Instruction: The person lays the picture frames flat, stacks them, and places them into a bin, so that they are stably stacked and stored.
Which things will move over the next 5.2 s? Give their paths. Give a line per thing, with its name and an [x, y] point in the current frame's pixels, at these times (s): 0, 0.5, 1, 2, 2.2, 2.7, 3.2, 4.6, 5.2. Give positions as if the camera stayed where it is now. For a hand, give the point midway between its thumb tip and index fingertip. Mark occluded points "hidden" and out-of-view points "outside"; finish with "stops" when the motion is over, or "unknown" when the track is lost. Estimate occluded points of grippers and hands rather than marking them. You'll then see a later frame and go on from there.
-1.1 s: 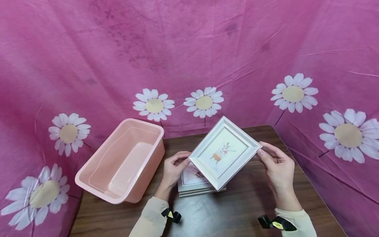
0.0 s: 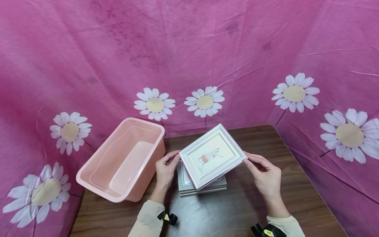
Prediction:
white picture frame with deer print: [212, 156] [207, 159] [204, 161] [200, 166] stops
left hand: [182, 155] [179, 155] [178, 154] [177, 156] [178, 156] [179, 156] [179, 157] [177, 160] [176, 162]
right hand: [250, 159] [244, 165] [240, 171] [232, 180] [232, 181] [230, 182] [230, 183] [239, 164] [231, 157]

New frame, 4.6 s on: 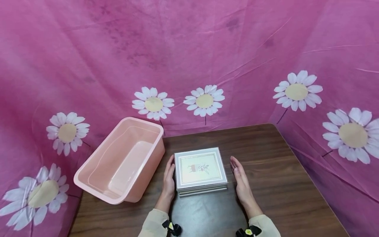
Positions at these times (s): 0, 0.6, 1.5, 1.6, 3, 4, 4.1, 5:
white picture frame with deer print: [200, 169] [201, 169] [200, 169] [200, 168] [201, 168] [200, 165] [199, 165] [192, 158]
stack of picture frames: [201, 187] [202, 187] [201, 187] [202, 187] [203, 189] [201, 188] [201, 188] [195, 182]
left hand: [176, 161] [176, 163] [178, 164] [178, 164] [176, 163] [174, 162] [174, 161] [163, 155]
right hand: [240, 164] [231, 157] [226, 159] [226, 159] [229, 158] [229, 155] [229, 154] [223, 144]

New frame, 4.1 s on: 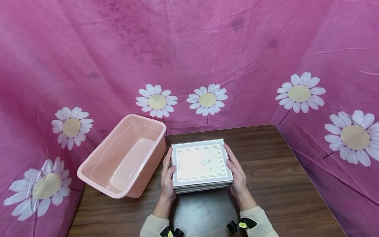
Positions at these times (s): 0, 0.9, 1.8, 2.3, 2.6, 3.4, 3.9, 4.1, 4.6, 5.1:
white picture frame with deer print: [201, 163] [194, 155] [183, 141] [174, 134] [166, 132] [146, 132] [146, 128] [142, 126] [126, 128] [119, 133]
stack of picture frames: [203, 185] [197, 179] [188, 167] [181, 161] [174, 158] [158, 156] [159, 154] [155, 153] [142, 152] [135, 154]
left hand: [176, 159] [166, 152] [150, 139] [138, 134] [129, 132] [108, 136] [105, 132] [100, 131] [84, 135] [81, 143]
right hand: [231, 153] [226, 142] [215, 122] [206, 113] [197, 108] unknown

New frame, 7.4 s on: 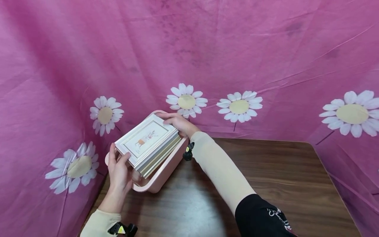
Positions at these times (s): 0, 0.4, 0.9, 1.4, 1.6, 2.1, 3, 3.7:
white picture frame with deer print: [146, 139] [147, 140] [147, 141] [149, 143] [149, 145] [154, 152] stops
stack of picture frames: [159, 156] [160, 156] [160, 156] [161, 157] [161, 158] [161, 163] stops
left hand: [121, 149] [123, 150] [125, 152] [129, 153] [131, 154] [134, 151] [130, 147] [141, 152]
right hand: [162, 118] [162, 120] [161, 124] [162, 125] [163, 127] [160, 128] [170, 124] [194, 128]

